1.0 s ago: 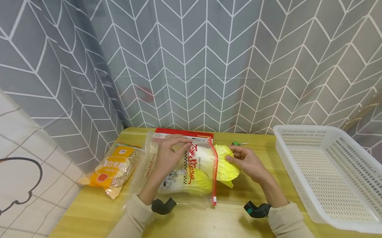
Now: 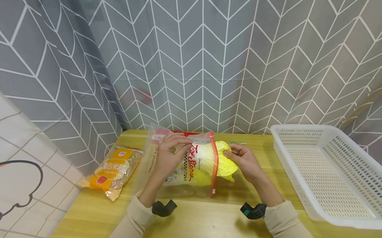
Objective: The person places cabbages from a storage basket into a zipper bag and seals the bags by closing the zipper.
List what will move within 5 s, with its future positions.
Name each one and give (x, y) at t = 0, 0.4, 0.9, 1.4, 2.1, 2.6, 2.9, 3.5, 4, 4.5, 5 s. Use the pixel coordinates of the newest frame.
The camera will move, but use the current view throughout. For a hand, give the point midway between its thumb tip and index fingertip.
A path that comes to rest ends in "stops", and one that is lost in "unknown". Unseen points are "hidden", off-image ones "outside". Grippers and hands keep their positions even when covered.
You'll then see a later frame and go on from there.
clear Toy Story zipper bag: (177, 164) (170, 166) (172, 163) (169, 164) (174, 162) (171, 163) (173, 161) (175, 161) (173, 161) (170, 160) (168, 158)
yellow napa cabbage: (209, 157) (202, 162) (199, 160) (197, 161) (199, 156) (194, 159) (193, 157) (194, 155) (193, 152) (191, 151) (187, 148)
yellow napa cabbage: (187, 177) (180, 181) (182, 176) (178, 179) (184, 176) (182, 179) (184, 176) (185, 173) (183, 173) (181, 172) (179, 171)
left hand: (190, 145) (189, 144) (190, 144) (187, 142) (187, 142) (194, 146) (194, 147) (193, 146) (186, 140) (183, 138) (178, 135)
right hand: (220, 152) (213, 158) (211, 154) (210, 158) (213, 152) (207, 155) (205, 156) (208, 151) (217, 147) (216, 156) (208, 171)

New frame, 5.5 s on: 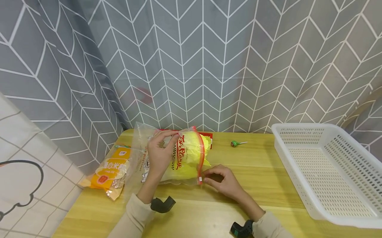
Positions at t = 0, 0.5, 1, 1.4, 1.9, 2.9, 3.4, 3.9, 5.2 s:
clear Toy Story zipper bag: (167, 157) (168, 157) (174, 157) (185, 161) (208, 165) (217, 167) (216, 167) (219, 167) (217, 165)
yellow napa cabbage: (186, 147) (187, 148) (190, 144) (193, 137) (204, 135) (203, 141) (201, 145) (202, 144) (203, 141)
yellow napa cabbage: (178, 171) (179, 171) (184, 170) (200, 163) (222, 158) (229, 159) (226, 157) (228, 156) (228, 153)
left hand: (177, 134) (178, 135) (176, 134) (177, 134) (186, 139) (178, 137) (180, 141) (181, 143) (179, 137)
right hand: (202, 179) (197, 182) (208, 170) (224, 152) (243, 137) (241, 136) (242, 138) (246, 136) (250, 131)

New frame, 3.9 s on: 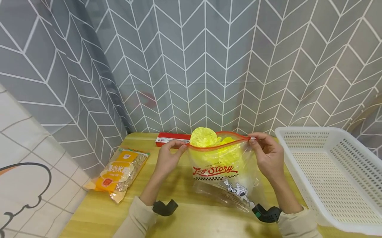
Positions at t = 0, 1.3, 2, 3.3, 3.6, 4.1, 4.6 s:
clear Toy Story zipper bag: (222, 171) (220, 168) (217, 164) (212, 154) (212, 155) (211, 169) (209, 169)
yellow napa cabbage: (205, 147) (205, 144) (202, 141) (195, 147) (195, 148) (192, 162) (192, 161)
yellow napa cabbage: (231, 159) (231, 156) (227, 151) (224, 153) (224, 154) (224, 169) (223, 168)
left hand: (185, 147) (182, 140) (178, 136) (172, 125) (170, 126) (171, 129) (170, 131)
right hand: (249, 139) (253, 134) (250, 130) (255, 124) (257, 125) (250, 132) (250, 133)

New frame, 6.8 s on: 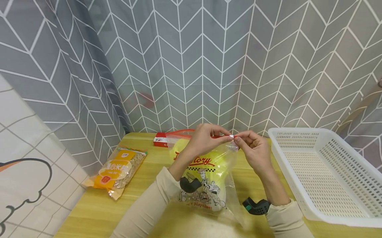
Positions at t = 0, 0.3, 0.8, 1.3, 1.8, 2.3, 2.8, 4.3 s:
clear Toy Story zipper bag: (204, 175) (205, 174) (205, 174) (205, 174) (205, 174) (208, 173) (210, 172) (215, 169)
yellow napa cabbage: (185, 161) (186, 161) (186, 161) (186, 161) (186, 161) (190, 164) (193, 165) (198, 163)
yellow napa cabbage: (216, 172) (217, 172) (216, 172) (217, 172) (217, 172) (220, 173) (222, 172) (227, 169)
left hand: (230, 138) (230, 138) (228, 138) (229, 139) (229, 139) (226, 138) (222, 138) (208, 136)
right hand: (234, 139) (234, 139) (237, 138) (236, 137) (235, 138) (239, 136) (242, 135) (249, 133)

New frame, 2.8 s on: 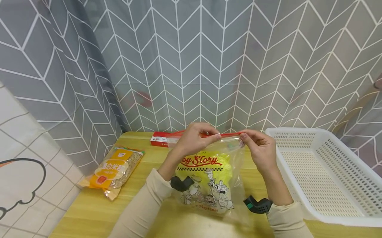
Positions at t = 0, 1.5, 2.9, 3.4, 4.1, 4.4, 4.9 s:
clear Toy Story zipper bag: (208, 173) (213, 169) (216, 169) stops
yellow napa cabbage: (191, 165) (196, 163) (197, 163) (197, 162) (198, 160) (198, 161) (195, 162)
yellow napa cabbage: (220, 173) (225, 169) (227, 167) (228, 166) (231, 165) (230, 165) (227, 165)
left hand: (220, 138) (206, 136) (195, 136) (188, 136) (179, 135) (178, 136) (176, 143)
right hand: (240, 135) (247, 133) (252, 132) (256, 131) (258, 131) (258, 131) (250, 138)

